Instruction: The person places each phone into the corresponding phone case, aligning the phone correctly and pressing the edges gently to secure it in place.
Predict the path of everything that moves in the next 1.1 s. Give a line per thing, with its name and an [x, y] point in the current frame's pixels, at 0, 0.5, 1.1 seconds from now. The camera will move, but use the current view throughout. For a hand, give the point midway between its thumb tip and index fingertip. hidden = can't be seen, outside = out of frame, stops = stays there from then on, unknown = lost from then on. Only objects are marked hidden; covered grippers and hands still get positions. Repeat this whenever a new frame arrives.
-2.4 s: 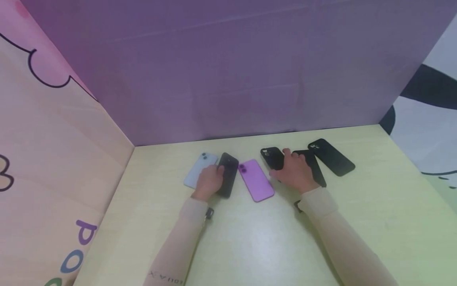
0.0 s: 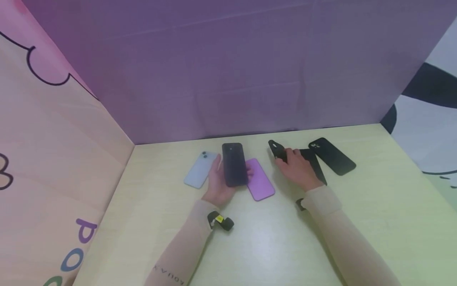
black smartphone: [234, 164] [240, 166] [246, 170]
left hand: [229, 152] [233, 152] [238, 155]

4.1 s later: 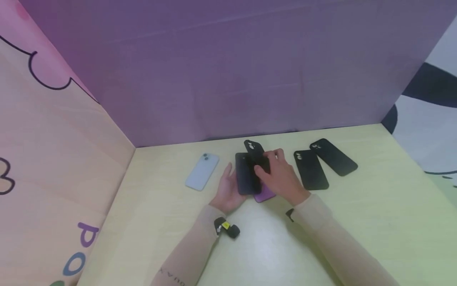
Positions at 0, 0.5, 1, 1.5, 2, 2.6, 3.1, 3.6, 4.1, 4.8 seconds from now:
black phone case: [258, 159] [258, 159] [255, 162] [253, 167] [251, 168] [250, 170] stops
right hand: [261, 159] [261, 160] [259, 162] [257, 167] [256, 168] [254, 171] [252, 172] [251, 174] [250, 175] [249, 178]

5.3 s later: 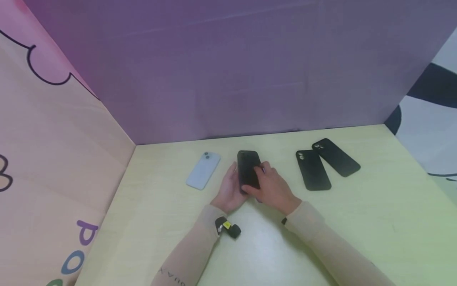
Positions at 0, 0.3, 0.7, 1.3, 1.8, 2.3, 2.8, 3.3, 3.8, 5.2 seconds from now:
black phone case: [249, 171] [249, 171] [249, 172] [249, 171] [249, 172] [248, 172] [249, 172] [248, 172] [250, 172] [262, 186]
left hand: [245, 160] [246, 160] [247, 161] [249, 163] [249, 164] [248, 165] [247, 164] [246, 164] [247, 163] [265, 176]
right hand: [251, 178] [250, 180] [250, 182] [248, 183] [247, 182] [245, 185] [246, 184] [248, 181] [255, 170] [266, 157]

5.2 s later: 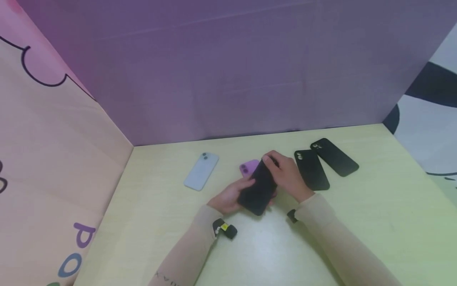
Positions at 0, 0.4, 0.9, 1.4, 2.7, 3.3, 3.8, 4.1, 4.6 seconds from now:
black smartphone: [260, 188] [260, 188] [259, 189] [259, 189] [256, 183] [245, 171] [244, 170] [247, 169] [250, 167]
black phone case: [260, 187] [260, 187] [259, 188] [259, 189] [256, 183] [245, 171] [244, 170] [247, 169] [250, 167]
left hand: [263, 176] [264, 178] [264, 178] [264, 179] [257, 172] [241, 162] [240, 162] [244, 163] [249, 168]
right hand: [264, 158] [264, 159] [264, 161] [264, 160] [265, 159] [258, 171] [254, 183] [256, 182] [259, 180]

